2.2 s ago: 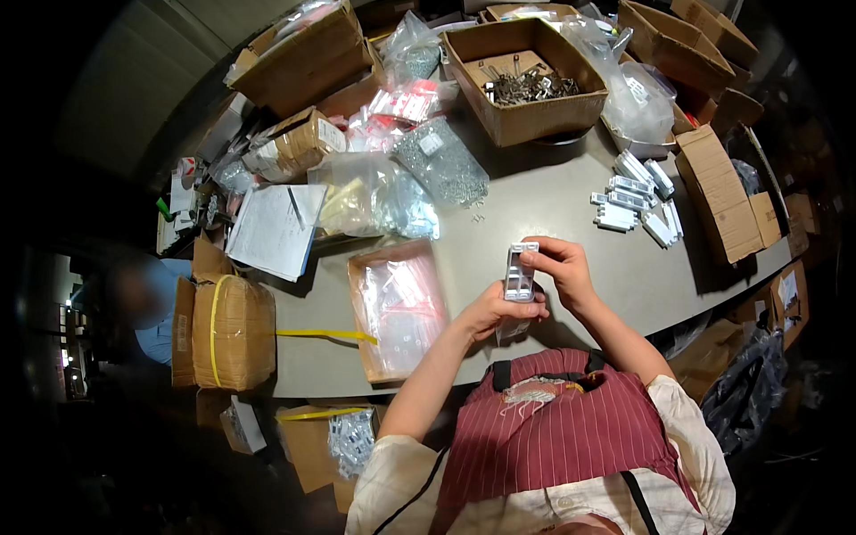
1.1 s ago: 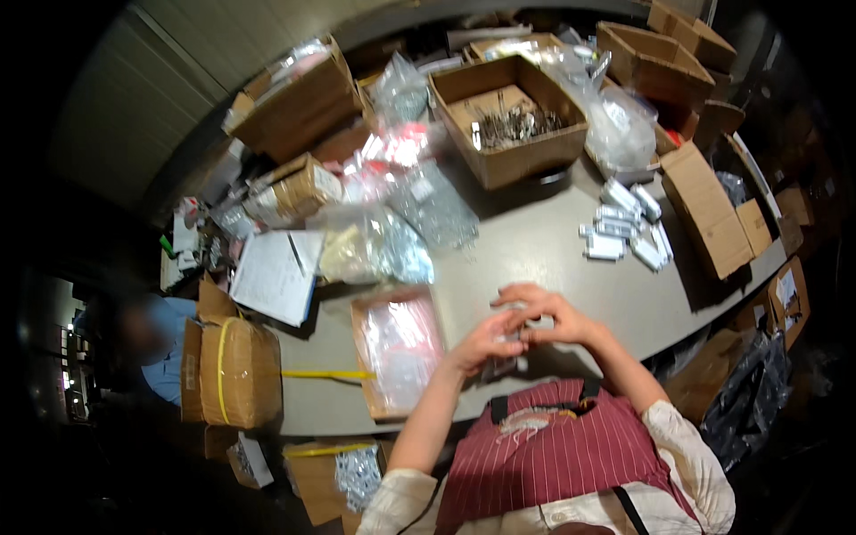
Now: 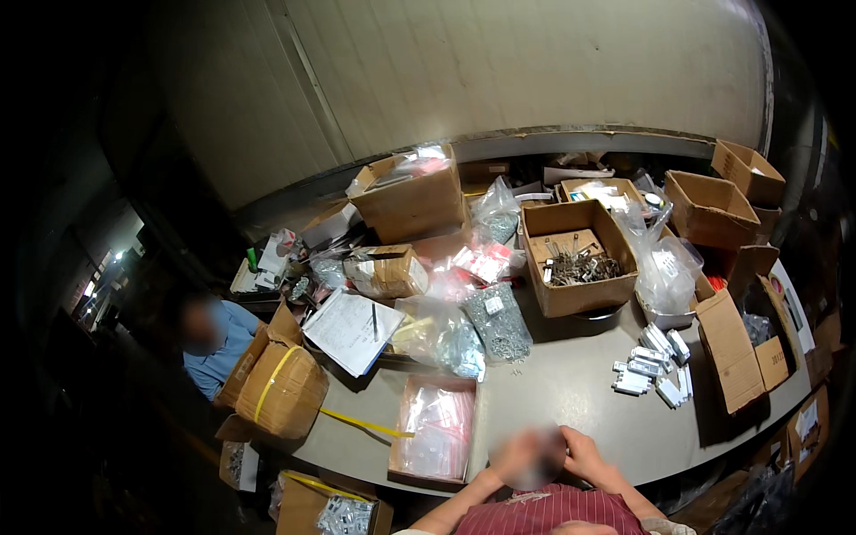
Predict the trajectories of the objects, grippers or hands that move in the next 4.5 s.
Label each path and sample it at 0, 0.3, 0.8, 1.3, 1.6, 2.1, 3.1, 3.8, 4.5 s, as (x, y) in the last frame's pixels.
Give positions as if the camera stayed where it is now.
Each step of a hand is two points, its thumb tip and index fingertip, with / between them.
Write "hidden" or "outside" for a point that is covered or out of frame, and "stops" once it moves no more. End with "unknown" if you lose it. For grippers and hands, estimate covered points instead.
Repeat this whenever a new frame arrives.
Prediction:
small clear zip bag: hidden hidden hidden hidden hidden hidden hidden (420, 404) (503, 426)
left hand: (544, 443)/(542, 439) (544, 446)/(543, 443) (542, 453)/(539, 451) (544, 452)/(542, 448) (540, 448)/(537, 444) (533, 450)/(527, 446) (361, 502)/(363, 498) (438, 412)/(422, 398) (498, 435)/(494, 419)
right hand: (550, 446)/(553, 437) (546, 448)/(549, 444) (544, 461)/(549, 455) (547, 457)/(552, 453) (549, 461)/(554, 455) (559, 468)/(559, 464) (549, 449)/(543, 451) (551, 449)/(543, 450) (530, 442)/(526, 434)

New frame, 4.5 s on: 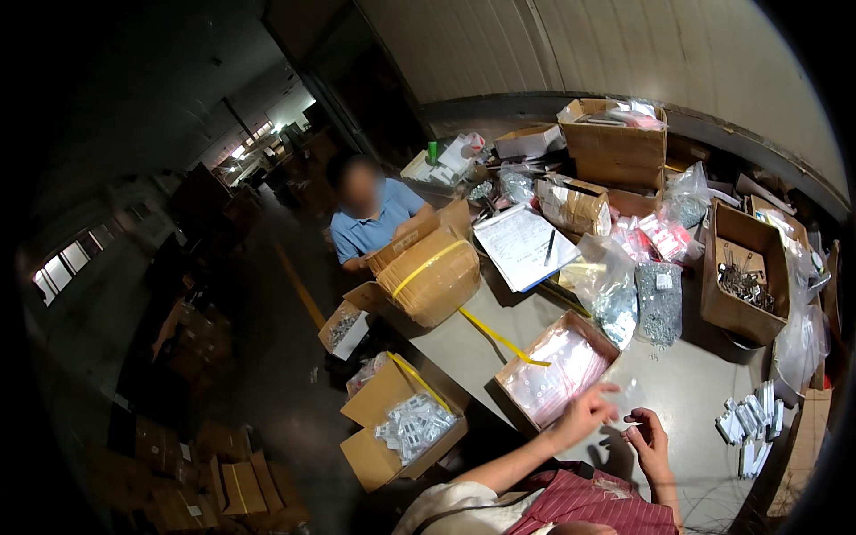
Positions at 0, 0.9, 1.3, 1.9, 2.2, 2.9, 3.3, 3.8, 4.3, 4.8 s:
small clear zip bag: (621, 400) (633, 440) (631, 452) (638, 445) (639, 433) (638, 406) (631, 417) (630, 414) stops
bunch of small screws: (654, 356) (654, 356) (654, 356) (654, 356) (654, 356) (654, 344) (654, 337) (659, 376) (668, 386) (665, 384)
left hand: (612, 407)/(616, 390) (628, 431)/(633, 422) (632, 429)/(633, 425) (641, 436)/(631, 427) (638, 439)/(647, 417) (625, 408)/(628, 402) (628, 419)/(630, 408) (632, 417)/(628, 407) (628, 410)/(629, 401) (630, 411)/(631, 402)
right hand: (632, 428)/(633, 420) (645, 432)/(648, 428) (637, 446)/(642, 433) (659, 449)/(667, 426) (649, 460)/(644, 438) (656, 416)/(652, 405) (643, 360)/(654, 335) (641, 411)/(654, 384) (666, 412)/(673, 393) (657, 397)/(663, 391)

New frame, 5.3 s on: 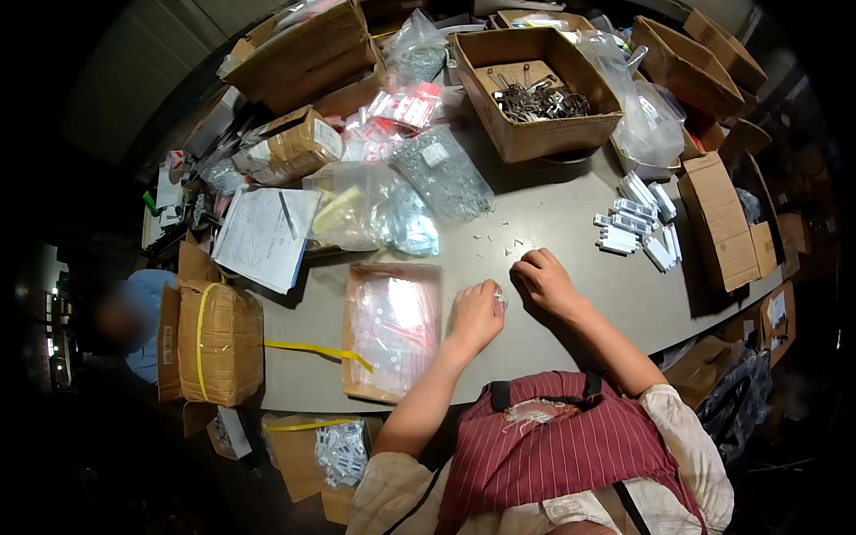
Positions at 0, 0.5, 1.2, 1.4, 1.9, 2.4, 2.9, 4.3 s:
white rectangular latch: (615, 243) (615, 243) (615, 243) (615, 243) (615, 243) (615, 243) hidden (597, 271)
bunch of small screws: (516, 263) (538, 286) (539, 292) (530, 299) (538, 291) (539, 300) (529, 305) hidden
left hand: (499, 301)/(494, 293) (509, 307)/(504, 297) (514, 307)/(506, 292) (518, 313)/(510, 297) (514, 308)/(509, 296) (515, 309)/(509, 295) (508, 309)/(506, 298) (509, 301)/(503, 290)
right hand: (527, 281)/(520, 273) (548, 299)/(538, 283) (544, 297)/(546, 287) (535, 298)/(537, 294) (536, 296)/(547, 281) (549, 309)/(553, 298) (530, 314)/(539, 304) (597, 277)/(602, 270)

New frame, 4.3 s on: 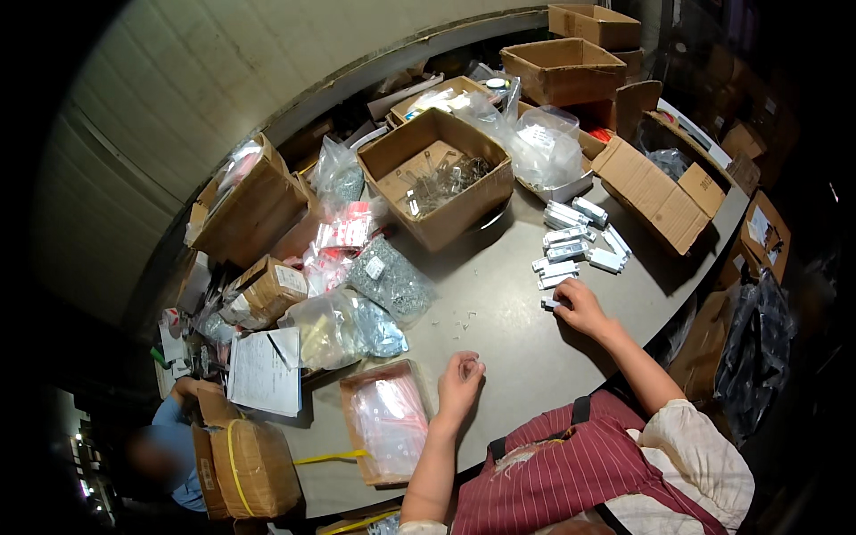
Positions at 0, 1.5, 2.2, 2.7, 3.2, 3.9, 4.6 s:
small clear zip bag: (471, 366) (504, 387) (502, 361) (500, 354) (487, 345) (460, 355) (487, 409)
white rectangular latch: (555, 304) (522, 363) (522, 368) (513, 366) (506, 360) (492, 343) (483, 363)
left hand: (483, 366)/(475, 358) (511, 353)/(506, 351) (510, 354)/(501, 349) (505, 357)/(496, 347) (492, 348)/(484, 343) (473, 355)/(470, 340) (508, 384)/(508, 385)
right hand: (558, 308)/(560, 301) (518, 362)/(521, 340) (513, 355)/(520, 351) (513, 357)/(516, 347) (510, 357)/(507, 346) (515, 329)/(511, 327) (496, 333)/(483, 328)

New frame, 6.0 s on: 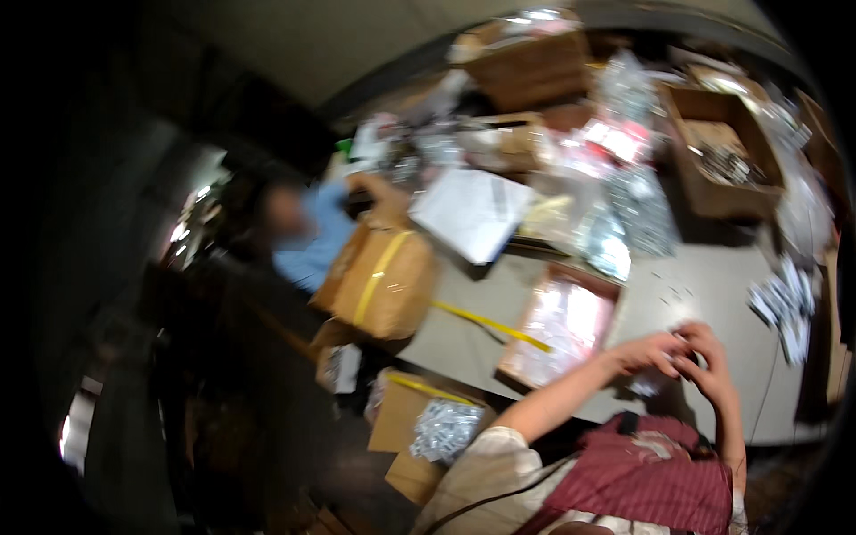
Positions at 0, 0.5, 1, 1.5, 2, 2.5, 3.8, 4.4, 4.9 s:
small clear zip bag: (650, 380) (674, 357) (678, 354) (667, 367) (669, 369) (668, 371) (675, 372) (670, 364) (647, 387)
white rectangular latch: (659, 372) (673, 359) (675, 360) (664, 373) (666, 374) (666, 376) (680, 367) (668, 367) (647, 387)
left hand: (672, 377)/(690, 363) (681, 341)/(687, 332) (676, 330)/(674, 327) (677, 340)/(675, 337) (676, 338)/(674, 335) (677, 342)/(674, 339) (688, 345)/(688, 348) (673, 362)/(671, 344) (657, 365)/(653, 366)
right hand: (679, 364)/(683, 355) (700, 339)/(705, 338) (696, 344)/(702, 342) (681, 348)/(687, 341) (686, 344)/(688, 344) (685, 353)/(689, 353) (696, 374)/(697, 377) (694, 346)/(685, 347) (678, 377)/(675, 376)

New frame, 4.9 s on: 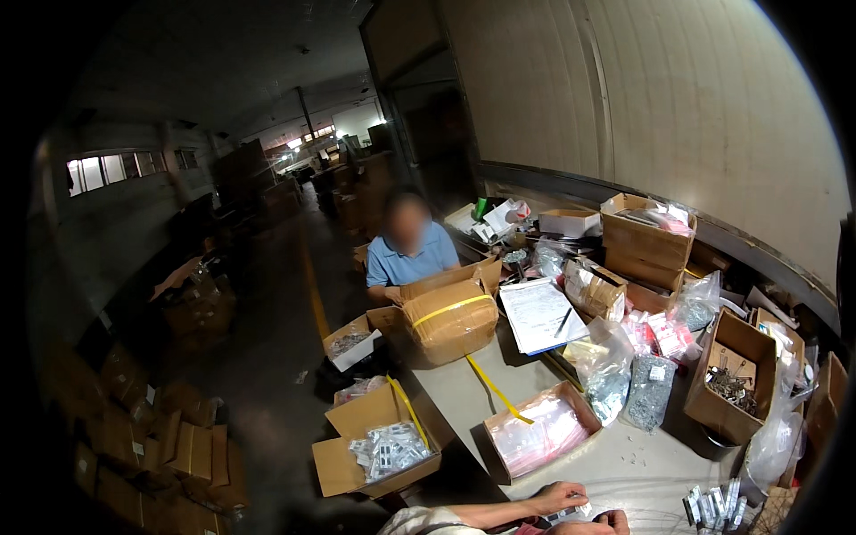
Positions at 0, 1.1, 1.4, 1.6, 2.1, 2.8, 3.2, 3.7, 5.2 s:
left hand: (587, 500)/(583, 502) (587, 481)/(586, 485) (586, 479)/(587, 482) (585, 478)/(586, 480) (583, 478)/(584, 481) (585, 478)/(584, 483) (584, 479)/(585, 483) (585, 480)/(587, 483) (593, 486)/(592, 497)
right hand: (597, 516)/(595, 516) (583, 528)/(588, 529) (579, 524)/(590, 522) (583, 523)/(591, 522) (587, 524)/(589, 528) (591, 515)/(589, 520) (588, 517)/(587, 530) (586, 526)/(593, 525) (585, 524)/(594, 522)

